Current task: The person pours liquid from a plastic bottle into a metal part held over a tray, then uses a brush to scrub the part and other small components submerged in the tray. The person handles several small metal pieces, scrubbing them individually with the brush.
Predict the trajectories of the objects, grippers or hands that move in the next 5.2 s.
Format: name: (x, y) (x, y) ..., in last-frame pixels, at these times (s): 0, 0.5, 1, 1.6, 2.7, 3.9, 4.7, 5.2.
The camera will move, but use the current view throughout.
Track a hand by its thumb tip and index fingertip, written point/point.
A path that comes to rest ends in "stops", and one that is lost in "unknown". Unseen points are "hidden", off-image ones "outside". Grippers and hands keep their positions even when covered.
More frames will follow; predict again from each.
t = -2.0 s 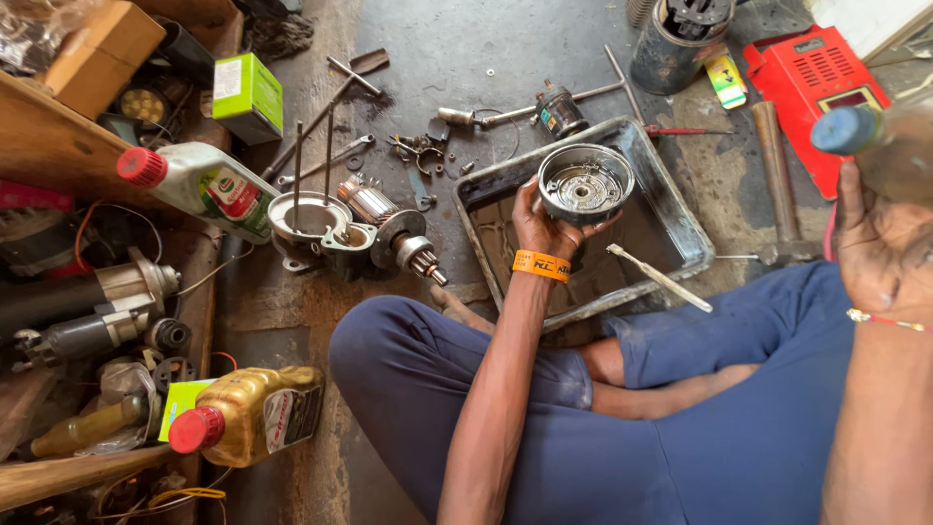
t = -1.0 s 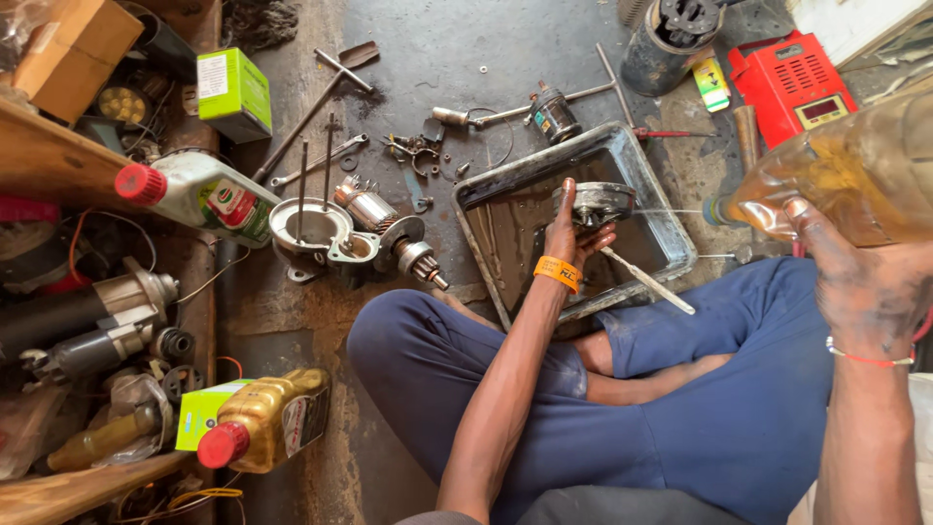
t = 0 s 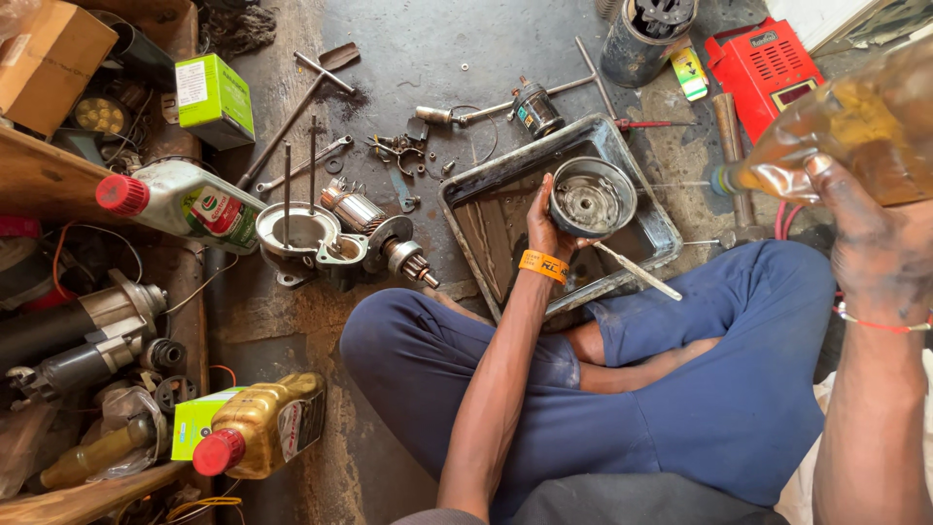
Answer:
round metal motor end cap: (592, 198) (602, 209) (603, 209) (613, 215) (587, 182) (594, 181) (602, 193) (594, 200)
clear plastic bottle with blue cap: (853, 141) (820, 119) (817, 114) (799, 119) (773, 142) (787, 96) (784, 73) (779, 69)
left hand: (543, 176)/(580, 176) (553, 176)/(593, 187) (559, 174)/(589, 187) (572, 176)/(596, 187) (540, 156)/(589, 158) (609, 219)/(588, 147) (610, 233)/(594, 169) (611, 229)/(601, 182)
right hand: (820, 163)/(831, 122) (759, 149)/(792, 111) (770, 152)/(799, 113) (750, 157)/(793, 118) (714, 184)/(751, 138) (757, 130)/(773, 99) (754, 114)/(756, 58) (784, 103)/(771, 90)

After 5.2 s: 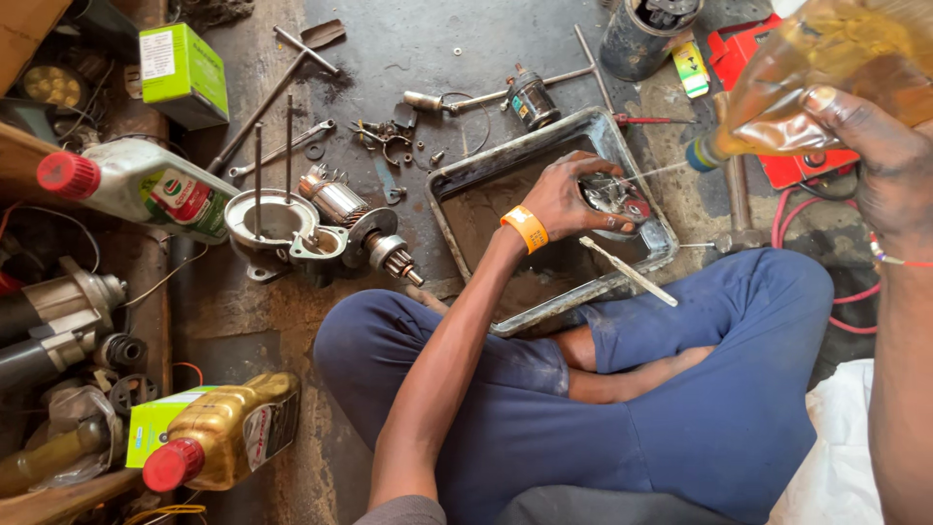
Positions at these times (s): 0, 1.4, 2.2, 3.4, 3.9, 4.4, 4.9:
round metal motor end cap: (612, 201) (607, 208) (607, 185) (591, 167) (605, 180) (618, 191) (597, 188)
clear plastic bottle with blue cap: (824, 76) (825, 79) (786, 84) (792, 116) (821, 104) (814, 93) (829, 104)
left hand: (629, 234)/(620, 182) (590, 161)/(604, 167) (585, 149)/(619, 172) (542, 138)/(609, 158) (559, 155)/(598, 159) (617, 210)/(615, 145) (585, 177)/(603, 153)
right hand: (827, 113)/(810, 97) (833, 101)/(803, 81) (760, 121)/(754, 88) (761, 154)/(779, 105) (801, 149)/(792, 134) (815, 114)/(803, 77) (786, 149)/(819, 98)

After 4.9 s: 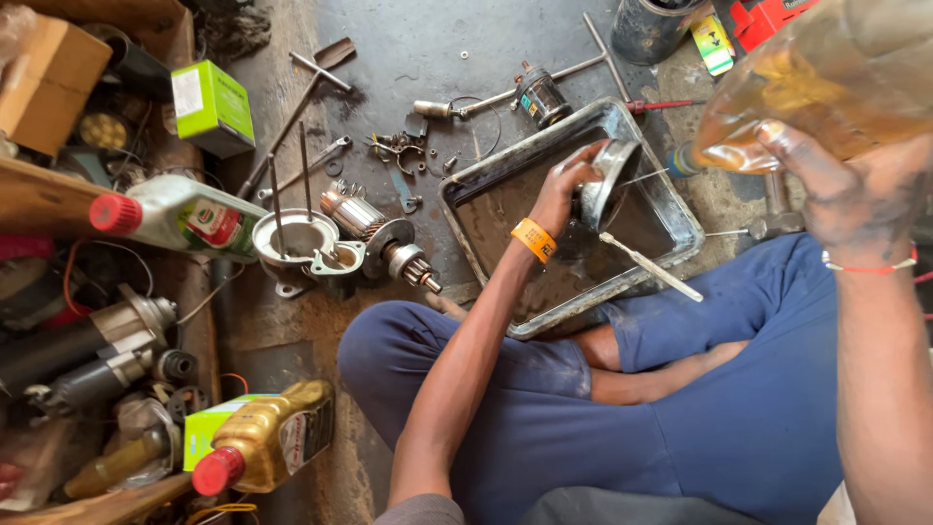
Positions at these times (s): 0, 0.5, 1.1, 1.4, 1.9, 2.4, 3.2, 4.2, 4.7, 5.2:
round metal motor end cap: (608, 184) (629, 201) (616, 196) (619, 198) (625, 205) (615, 197) (618, 193) (621, 195) (623, 196) (625, 210)
clear plastic bottle with blue cap: (824, 80) (838, 88) (841, 94) (833, 89) (797, 103) (777, 125) (790, 139) (788, 125) stops
left hand: (593, 174)/(612, 148) (612, 166)/(624, 170) (576, 160)/(618, 174) (580, 162)/(618, 176) (588, 159)/(618, 175) (586, 155)/(611, 168) (583, 149)/(605, 167) (584, 151)/(605, 166) (584, 153)/(605, 163) (621, 170)/(624, 178)
right hand: (780, 133)/(814, 75) (809, 124)/(849, 69) (784, 137)/(875, 87) (757, 132)/(832, 103) (717, 147)/(760, 103) (692, 185)/(714, 143) (716, 192)/(728, 172) (739, 175)/(755, 160) (763, 167)/(818, 132) (772, 142)/(803, 121)

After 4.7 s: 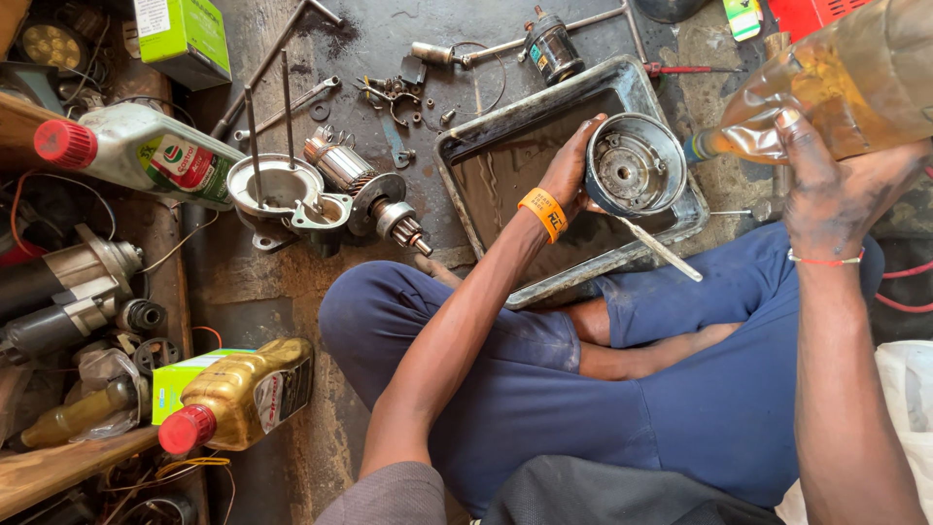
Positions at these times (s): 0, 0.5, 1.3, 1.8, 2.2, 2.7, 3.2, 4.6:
round metal motor end cap: (636, 165) (636, 180) (634, 87) (607, 162) (612, 167) (620, 171) (624, 173) (628, 175)
clear plastic bottle with blue cap: (838, 88) (830, 90) (877, 133) (870, 127) (882, 80) (871, 84) stops
left hand: (599, 114)/(619, 126) (638, 136)/(638, 144) (640, 164)/(670, 97) (591, 121)/(592, 122) (572, 120)/(588, 125) (590, 123)/(588, 126) (590, 129)/(603, 129) (605, 128)/(611, 141)
right hand: (795, 142)/(860, 106) (811, 114)/(845, 91) (898, 136)/(871, 118) (902, 132)/(867, 117) (919, 98)/(913, 66) (822, 125)/(890, 57) (854, 115)/(878, 62) (862, 99)/(856, 49)

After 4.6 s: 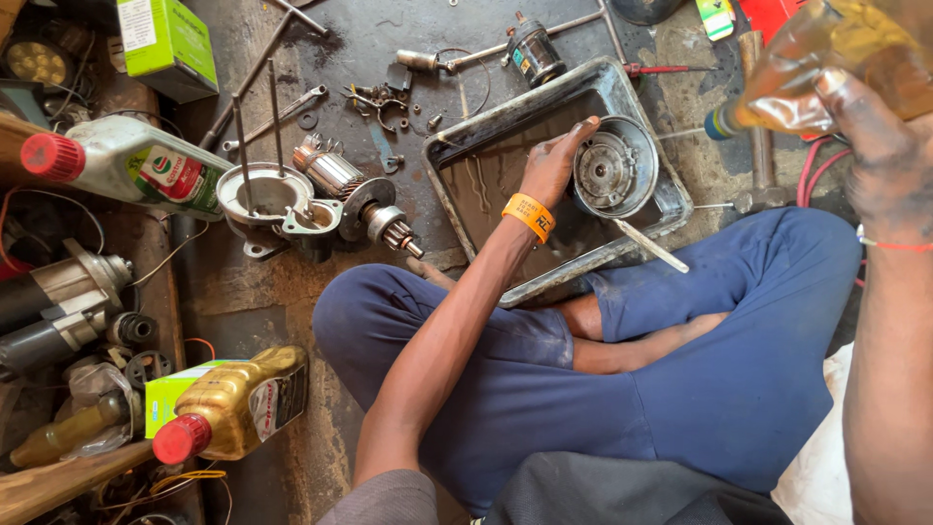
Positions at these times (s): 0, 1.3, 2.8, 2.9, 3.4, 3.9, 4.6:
round metal motor end cap: (614, 168) (617, 176) (616, 101) (642, 92) (591, 145) (586, 169) (591, 173)
clear plastic bottle with blue cap: (843, 66) (850, 74) (815, 131) (819, 134) (840, 106) (847, 51) (826, 66)
left hand: (589, 123)/(596, 136) (590, 128)/(595, 142) (624, 165)/(642, 75) (628, 167)/(655, 81) (568, 119)/(574, 97) (542, 127)/(553, 117) (544, 131)/(561, 141)
right hand: (832, 84)/(824, 35) (811, 96)/(864, 54) (825, 143)/(797, 130) (830, 144)/(796, 132) (840, 118)/(802, 108) (765, 106)/(800, 64) (721, 136)/(745, 107)

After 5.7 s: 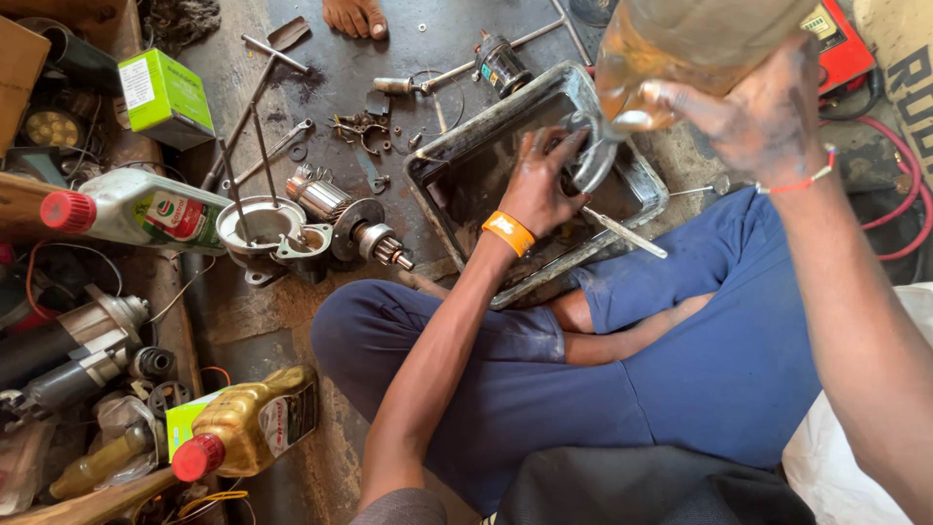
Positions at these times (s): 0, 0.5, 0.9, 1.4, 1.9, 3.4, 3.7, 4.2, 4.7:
round metal motor end cap: (586, 153) (590, 148) (572, 144) (572, 148) (575, 157) (607, 161) (631, 161) (693, 151) (818, 92)
clear plastic bottle with blue cap: (692, 44) (706, 35) (737, 38) (722, 26) (723, 25) (766, 65) (780, 58) (770, 59) (760, 51)
left hand: (583, 201)/(582, 130) (571, 197)/(614, 154) (552, 142)/(547, 121) (526, 131)/(539, 125) (542, 130)/(553, 130) (592, 207)/(606, 147) (606, 213)/(634, 148) (647, 224)/(704, 139) (745, 188)/(855, 60)
right hand: (661, 95)/(679, 45) (685, 67)/(697, 28) (708, 72)/(714, 23) (691, 30)/outside (702, 38)/outside (805, 53)/(720, 88) (824, 46)/(761, 58) (814, 51)/(748, 59) (801, 68)/(733, 71)

